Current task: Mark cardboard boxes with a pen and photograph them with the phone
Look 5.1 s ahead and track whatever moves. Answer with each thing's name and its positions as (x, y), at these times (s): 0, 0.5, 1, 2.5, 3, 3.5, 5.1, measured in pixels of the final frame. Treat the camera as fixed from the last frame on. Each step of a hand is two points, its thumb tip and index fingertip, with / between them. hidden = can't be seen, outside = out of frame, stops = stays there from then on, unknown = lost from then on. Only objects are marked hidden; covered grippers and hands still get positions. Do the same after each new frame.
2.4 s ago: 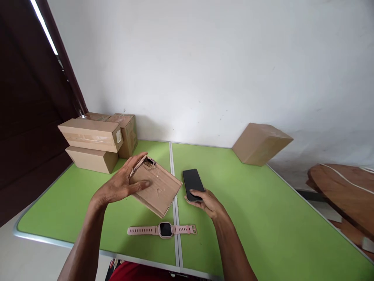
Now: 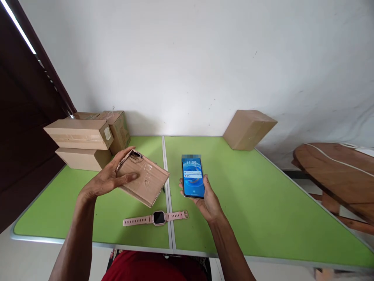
black smartphone: (193, 176) (186, 176) (185, 179) hidden (180, 184) stops
wide taped cardboard box: (143, 178) (140, 176) (139, 177) (135, 181) (131, 173) (181, 172) hidden
right hand: (201, 172)/(188, 174) (188, 174)/(186, 173) (190, 179)/(192, 184) (163, 171)/(151, 164) (168, 171)/(168, 151) (193, 185)/(188, 159) unknown

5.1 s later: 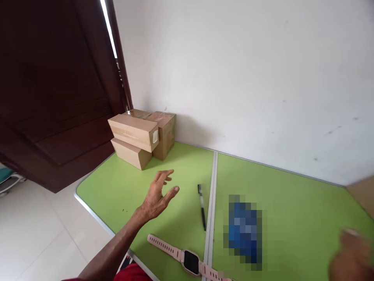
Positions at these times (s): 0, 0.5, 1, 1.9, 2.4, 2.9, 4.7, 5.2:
long cardboard box with white label: (134, 131) (134, 131) (133, 134) (198, 204) (240, 219) (213, 196) (235, 230) (205, 218)
left hand: (177, 185)/(174, 172) (105, 122)/(107, 124) (108, 127)/(116, 130) (133, 188)/(142, 169) (160, 220)/(158, 172) unknown

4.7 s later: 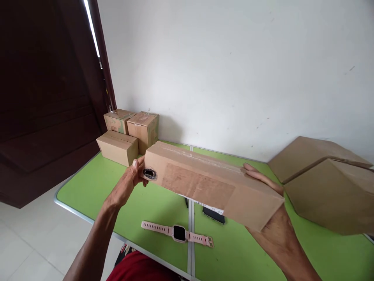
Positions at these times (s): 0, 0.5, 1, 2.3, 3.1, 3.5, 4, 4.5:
long cardboard box with white label: (210, 185) (192, 185) (175, 178) (183, 264) (178, 249) (158, 230) (172, 214) (184, 214)
black and clear pen: (186, 203) (186, 203) (186, 203) (186, 203) (186, 203) (183, 187) (202, 165) (302, 198)
left hand: (136, 157)/(155, 164) (176, 177)/(144, 133) (179, 171)/(133, 129) (185, 202)/(175, 177) (182, 241)/(162, 186) (152, 215)/(148, 196) (168, 191)/(152, 162) (181, 191)/(158, 154)
right hand: (226, 201)/(245, 172) (192, 223)/(198, 207) (182, 215)/(188, 200) (188, 200)/(188, 185) (206, 192)/(189, 186) (192, 187)/(180, 183) (198, 164)/(192, 165) (290, 187)/(272, 188)

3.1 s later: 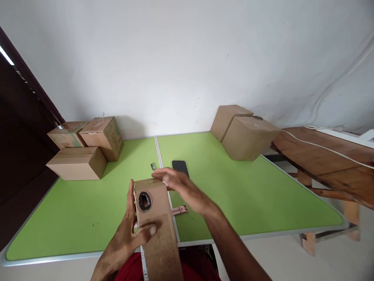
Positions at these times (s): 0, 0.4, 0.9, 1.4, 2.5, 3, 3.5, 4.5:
long cardboard box with white label: (157, 230) (138, 225) (143, 204) (150, 199) (156, 200) (162, 203) stops
black and clear pen: (154, 167) (158, 176) (163, 152) (195, 148) (218, 180) (201, 192) (199, 194) (204, 188)
left hand: (154, 222)/(133, 184) (125, 215)/(124, 200) (130, 186)/(116, 167) (140, 180)/(118, 156) (149, 178)/(127, 157) (160, 186)/(138, 157) (160, 187)/(136, 156) (157, 187)/(134, 159)
right hand: (163, 172)/(153, 173) (164, 173)/(154, 174) (160, 152)/(156, 155) (187, 144)/(180, 150) (225, 166)/(201, 152) (171, 180)/(166, 171) (166, 181)/(161, 172) (175, 172)/(172, 166)

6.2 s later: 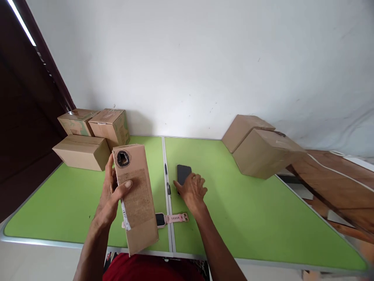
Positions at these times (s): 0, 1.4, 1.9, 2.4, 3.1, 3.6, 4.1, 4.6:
black smartphone: (184, 177) (164, 221) (162, 211) (168, 217) (195, 181) (191, 180) (190, 181) (186, 185)
long cardboard box with white label: (136, 198) hidden hidden (142, 215) (153, 202) (152, 204) (150, 204) (144, 195)
right hand: (176, 180)/(186, 174) (191, 196)/(152, 207) (189, 195)/(149, 210) (200, 202)/(153, 211) (197, 176)/(195, 180) (192, 177)/(195, 182) (191, 178)/(197, 181) (130, 222)/(158, 180)

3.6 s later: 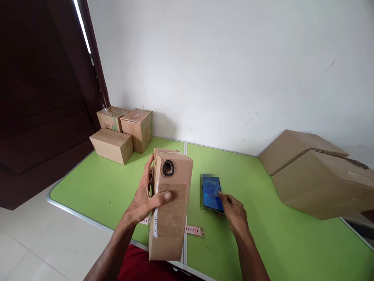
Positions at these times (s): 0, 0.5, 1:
long cardboard box with white label: (170, 205) (168, 205) (163, 195)
left hand: (171, 192)/(154, 154) (169, 191)/(151, 155) (158, 181)/(143, 152)
right hand: (215, 190)/(217, 197) (213, 191)/(219, 196) (145, 217)/(177, 184)

